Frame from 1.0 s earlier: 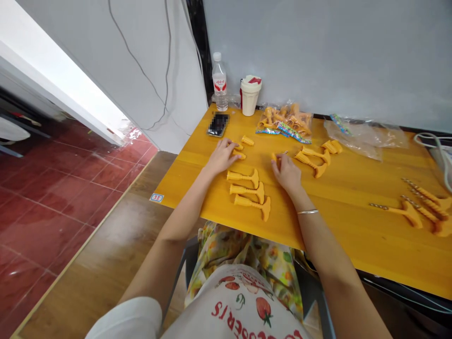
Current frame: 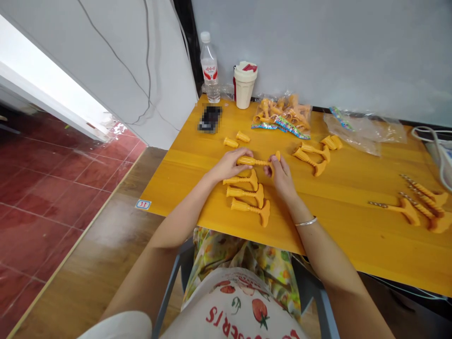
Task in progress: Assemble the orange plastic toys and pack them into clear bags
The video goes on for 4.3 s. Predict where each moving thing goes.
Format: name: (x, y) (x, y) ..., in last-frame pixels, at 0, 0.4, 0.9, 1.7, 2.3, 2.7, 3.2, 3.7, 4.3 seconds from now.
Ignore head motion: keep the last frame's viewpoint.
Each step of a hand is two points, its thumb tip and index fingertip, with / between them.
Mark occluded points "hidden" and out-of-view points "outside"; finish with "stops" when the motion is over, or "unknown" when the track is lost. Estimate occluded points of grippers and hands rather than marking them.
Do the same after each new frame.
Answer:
orange T-handle corkscrew: (264, 163) (262, 160) (261, 162) (261, 165) (254, 169) stops
orange plastic cap: (246, 161) (241, 159) (242, 161) (243, 164) (236, 167) stops
orange T-handle corkscrew: (401, 209) (401, 209) (401, 209) (401, 209) (401, 209) (401, 209) (401, 209) (373, 219) (297, 198)
orange T-handle corkscrew: (430, 195) (430, 195) (430, 195) (430, 195) (430, 195) (430, 195) (425, 192) (395, 211) (307, 175)
left hand: (253, 166)/(253, 159) (252, 164)/(251, 159) (254, 164)/(252, 159) (254, 168)/(253, 163) (243, 164)/(242, 162) (230, 143)/(229, 148) stops
right hand: (272, 155)/(268, 162) (274, 157)/(272, 146) (277, 154)/(262, 174) (267, 155)/(265, 177) (299, 145)/(285, 161) (361, 164)/(358, 160) (415, 194)/(435, 185) (368, 217)/(377, 200) (302, 178)/(299, 171)

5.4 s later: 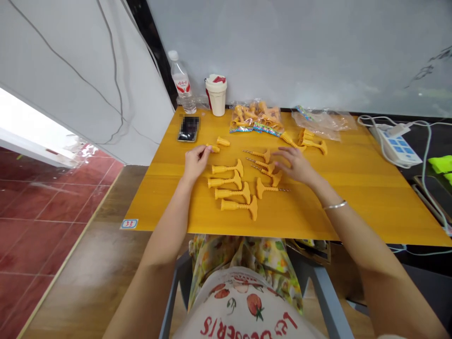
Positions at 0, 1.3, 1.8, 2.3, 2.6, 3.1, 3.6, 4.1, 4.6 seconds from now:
orange plastic cap: (214, 149) (223, 155) (231, 161) (228, 164) (226, 161) (229, 163) (216, 154) (213, 159) (211, 159)
orange T-handle corkscrew: (266, 188) (261, 149) (257, 155) (244, 165) (243, 159) (246, 163) (229, 155) (227, 157) (227, 157)
orange T-handle corkscrew: (270, 175) hidden hidden hidden hidden hidden (267, 161) stops
left hand: (210, 147)/(213, 153) (224, 160)/(223, 152) (230, 167)/(233, 158) (235, 164)/(236, 161) (234, 162)/(234, 159) (237, 165)/(237, 160) (222, 157)/(221, 153) (218, 151)/(218, 147) (220, 145)/(223, 140)
right hand: (276, 162)/(272, 154) (257, 149)/(267, 139) (260, 151)/(266, 142) (248, 157)/(250, 174) (248, 159)/(246, 153) (246, 155)/(250, 172) (271, 155)/(272, 156) (270, 166)/(273, 162) (268, 161)/(265, 158)

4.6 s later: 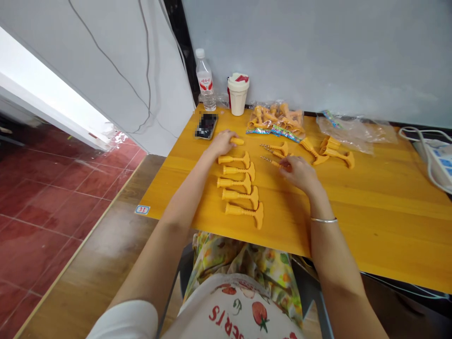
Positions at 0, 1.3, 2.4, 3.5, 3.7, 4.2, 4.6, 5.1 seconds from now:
orange plastic cap: (225, 159) (225, 159) (225, 159) (225, 159) (227, 157) (236, 162) (241, 163) (240, 157)
orange plastic cap: (237, 140) (243, 160) (248, 165) (231, 147) stops
orange T-handle corkscrew: (240, 159) (240, 159) (240, 159) (240, 159) (241, 159) (257, 165) (260, 165) (256, 158)
orange T-handle corkscrew: (282, 166) (264, 166) (264, 166) (244, 146) stops
left hand: (235, 146)/(239, 140) (253, 168)/(256, 159) (255, 168)/(256, 164) (236, 147)/(233, 142) (230, 161)/(229, 156) (245, 167)/(248, 162) (248, 169)/(252, 163) (244, 162)/(246, 156)
right hand: (284, 168)/(280, 165) (263, 163)/(262, 160) (274, 155)/(266, 178) (265, 162)/(262, 166) (262, 165)/(260, 167) (258, 169)/(255, 163) (267, 161)/(261, 171) (269, 156)/(265, 158)

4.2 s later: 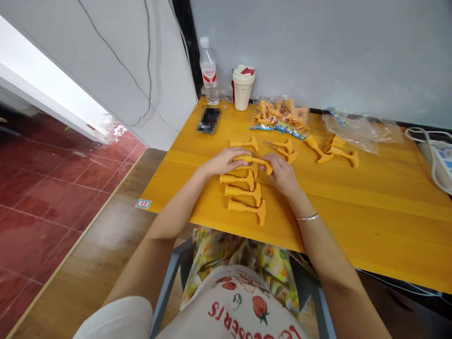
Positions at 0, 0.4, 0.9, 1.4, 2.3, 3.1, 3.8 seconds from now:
orange corkscrew with cap: (248, 208) (248, 208) (248, 208) (248, 208) (248, 208) (253, 212) (228, 197)
orange corkscrew with cap: (244, 192) (244, 192) (244, 192) (244, 192) (244, 192) (242, 191) (230, 184)
orange T-handle corkscrew: (261, 162) (264, 162) (260, 155) (250, 154) stops
orange T-handle corkscrew: (287, 153) (287, 153) (287, 153) (287, 154) (286, 154) (289, 163) (289, 163)
orange T-handle corkscrew: (320, 153) (320, 153) (320, 153) (320, 153) (320, 153) (316, 155) (308, 190)
orange plastic cap: (310, 141) (310, 141) (310, 141) (310, 141) (310, 141) (306, 145) (294, 178)
left hand: (249, 164)/(252, 158) (252, 166)/(256, 160) (247, 158)/(250, 152) (232, 144)/(233, 138) (226, 145)/(224, 135) (258, 227)/(269, 206) (290, 184)/(298, 176)
right hand: (262, 167)/(259, 160) (272, 158)/(265, 169) (274, 153)/(269, 155) (288, 154)/(285, 152) (286, 158)/(287, 148) (298, 161)/(301, 154) (302, 189)/(298, 180)

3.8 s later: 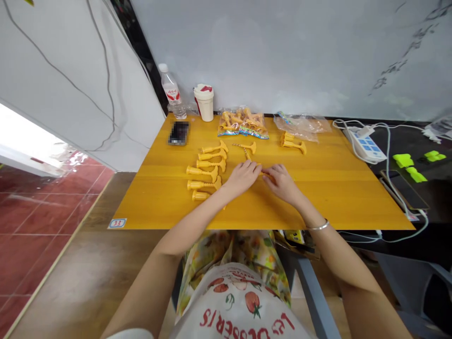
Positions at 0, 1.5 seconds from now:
orange T-handle corkscrew: (267, 174) (276, 159)
right hand: (264, 175)/(261, 169) (294, 152)/(295, 149)

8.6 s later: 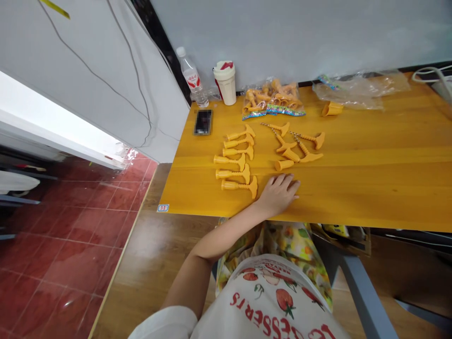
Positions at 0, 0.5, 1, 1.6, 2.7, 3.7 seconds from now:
orange T-handle corkscrew: (283, 143) (283, 143) (283, 143) (283, 143) (294, 148) (303, 146)
orange T-handle corkscrew: (307, 153) (307, 153) (307, 153) (307, 147) hidden (315, 137)
orange plastic cap: (294, 196) (294, 196) (294, 195) hidden hidden (284, 165)
left hand: (297, 196)/(297, 183) (297, 196)/(298, 183) (297, 196)/(298, 183) (292, 169)/(296, 157) (285, 173)/(298, 170) (294, 171)/(290, 145)

